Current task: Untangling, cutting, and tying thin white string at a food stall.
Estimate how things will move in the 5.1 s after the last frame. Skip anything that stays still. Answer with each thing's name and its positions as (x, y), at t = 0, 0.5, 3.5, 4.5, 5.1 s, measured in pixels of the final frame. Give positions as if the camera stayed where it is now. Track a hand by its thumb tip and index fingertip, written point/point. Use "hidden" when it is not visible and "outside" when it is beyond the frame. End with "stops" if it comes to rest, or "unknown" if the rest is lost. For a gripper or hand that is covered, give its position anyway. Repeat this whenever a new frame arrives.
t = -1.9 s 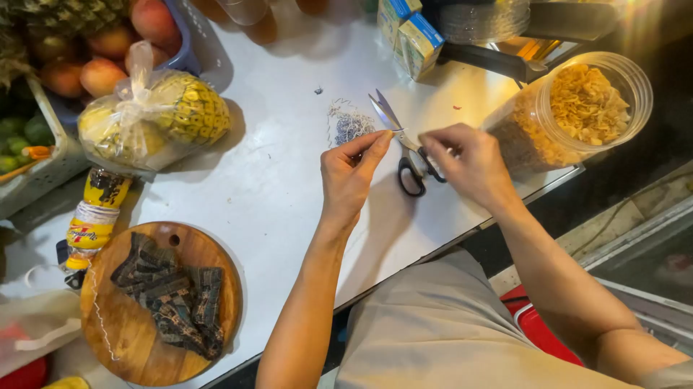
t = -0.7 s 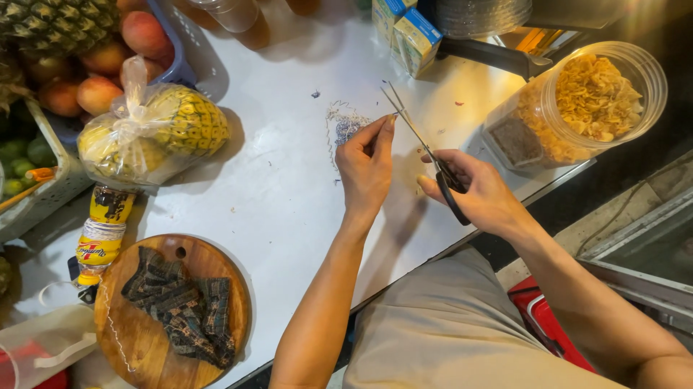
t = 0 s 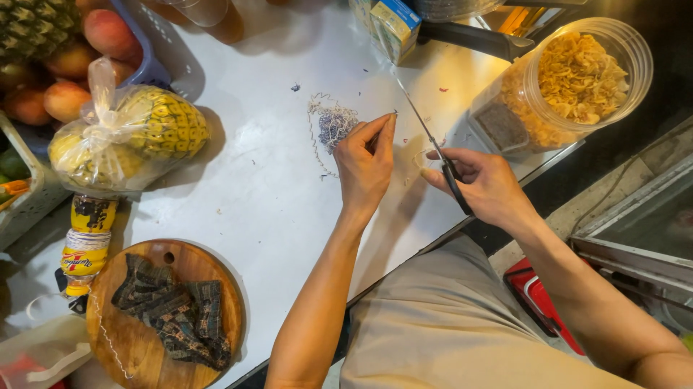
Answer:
black-handled scissors: (440, 155) (429, 134) (370, 170) stops
length of thin white string: (393, 113) (341, 120) (269, 331) (153, 283) (197, 287)
left hand: (390, 120)/(396, 118) (339, 125)/(347, 115) outside (107, 372)/(130, 355) outside
right hand: (425, 176)/(430, 158) (436, 170)/(446, 132) unknown

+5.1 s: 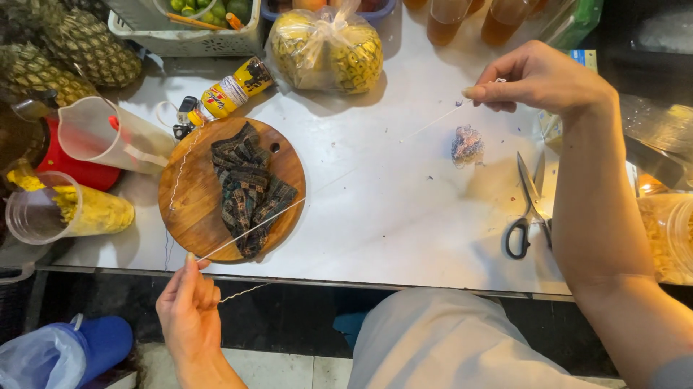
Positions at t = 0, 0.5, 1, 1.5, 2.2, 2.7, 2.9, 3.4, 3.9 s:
length of thin white string: (336, 180) (417, 132) (424, 119) (397, 156) (395, 146) stops
left hand: (187, 262)/(203, 263) (269, 251)/(260, 234) (395, 185)/(400, 169) (389, 175)/(397, 163) (398, 166)/(393, 148) (398, 167)/(393, 150) (397, 165)/(393, 152) (393, 167)/(390, 151) (393, 156)/(398, 149)
right hand: (475, 100)/(479, 106) (462, 88)/(466, 98) (455, 58)/(456, 72) (445, 87)/(450, 64) (409, 153)/(405, 145) (412, 151)/(408, 146) (411, 155)/(405, 149) (409, 156)/(405, 152) (411, 153)/(409, 145)

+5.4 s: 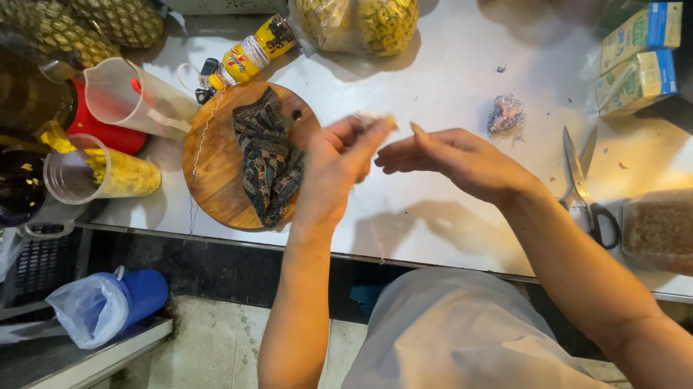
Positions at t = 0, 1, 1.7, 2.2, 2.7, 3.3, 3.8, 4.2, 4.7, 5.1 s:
length of thin white string: (377, 121) (316, 146) (381, 130) (440, 115) (460, 161) (436, 181) (481, 145) (591, 127) (612, 127) (650, 78)
tangled clump of thread: (506, 116) (506, 116) (506, 116) (506, 116) (506, 116) (506, 116) (606, 131) (490, 163) stops
left hand: (379, 119)/(379, 122) (279, 163)/(290, 169) (365, 127)/(384, 106) (434, 120)/(446, 118) (483, 174)/(493, 109) (454, 165)/(452, 165) (482, 141)/(480, 146) (606, 141)/(611, 133) (580, 197)/(577, 196) (467, 189)/(459, 190)
right hand: (412, 132)/(388, 157) (416, 98)/(408, 98) unknown

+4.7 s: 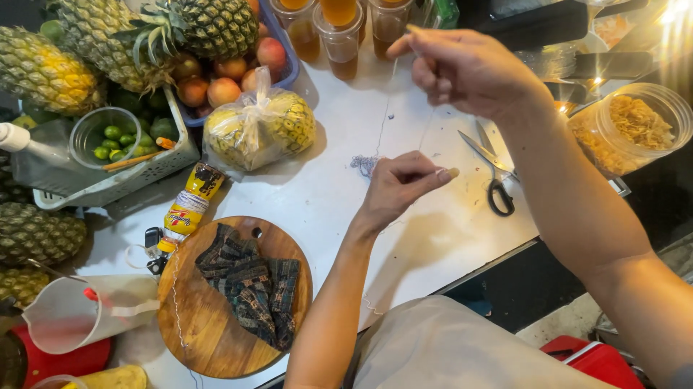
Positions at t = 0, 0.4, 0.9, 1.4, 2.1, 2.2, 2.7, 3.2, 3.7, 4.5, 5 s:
length of thin white string: (424, 135) (424, 101) (443, 114) (427, 160) (367, 160) (372, 160) (386, 170) (384, 194) (392, 199) (396, 169) (390, 165)
left hand: (446, 182)/(446, 183) (387, 224)/(383, 229) (386, 251)/(384, 254) (241, 172)/(247, 169) (356, 156)/(360, 171) (354, 159)/(358, 173) (371, 166)/(369, 173) (391, 194)/(390, 183) (396, 204)/(395, 195) (390, 182)/(395, 170) (380, 176)/(386, 164)
right hand: (422, 31)/(395, 49) outside outside outside (369, 148)/(363, 140) (377, 150)/(374, 139) (394, 157)/(394, 154) (393, 191)/(389, 189) (394, 188)/(397, 187) (389, 157)/(391, 163) (404, 149)/(392, 149)

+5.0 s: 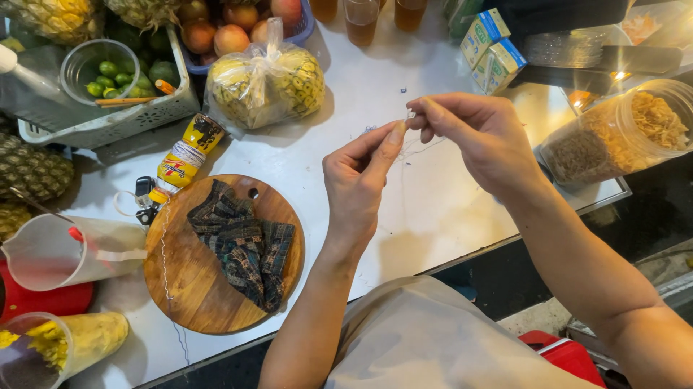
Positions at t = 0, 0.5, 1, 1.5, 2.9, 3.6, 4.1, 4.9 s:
length of thin white string: (408, 124) (413, 139) (406, 159) (388, 174) (434, 168) (453, 165) (451, 156) (433, 181)
left hand: (398, 134)/(405, 122) (416, 142)/(422, 135) (397, 158)/(397, 161) (409, 168)/(403, 174) (409, 139)/(450, 141) (439, 169)/(447, 150) (435, 171)/(437, 156) (441, 171)/(433, 169)
right hand: (425, 109)/(411, 109) (415, 133)/(416, 128) (426, 156)/(427, 150) (419, 191)/(414, 183) (458, 148)/(446, 97) (466, 151)/(428, 101) (469, 154)/(439, 106) (456, 190)/(449, 184)

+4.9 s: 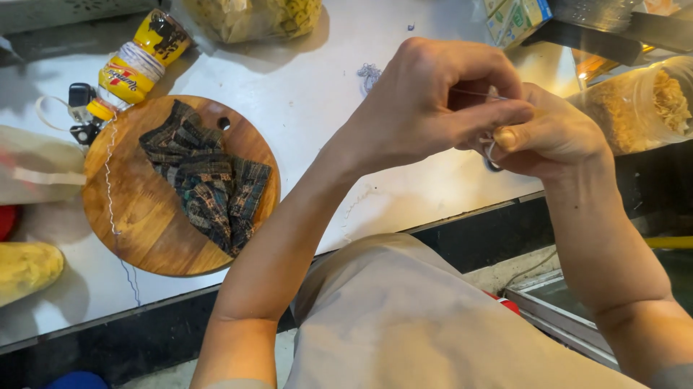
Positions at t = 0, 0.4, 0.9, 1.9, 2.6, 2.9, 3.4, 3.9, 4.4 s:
length of thin white string: (491, 124) (498, 104) (503, 89) (502, 82) (494, 81) (495, 84) (508, 84) (507, 84) (498, 99)
left hand: (523, 113)/(511, 108) (474, 88)/(474, 93) (478, 116)/(486, 103) (473, 113)/(487, 85) (478, 104)/(490, 88) (477, 111)/(487, 94) (481, 115)/(489, 94) (485, 100)/(502, 98) (473, 111)/(490, 105)
right hand: (507, 142)/(498, 132) (516, 110)/(512, 100) (508, 107)/(506, 91) (521, 89)/(527, 87) (520, 89)/(520, 26) (507, 102)/outside (504, 92)/outside (501, 88)/outside (495, 94)/(681, 23)

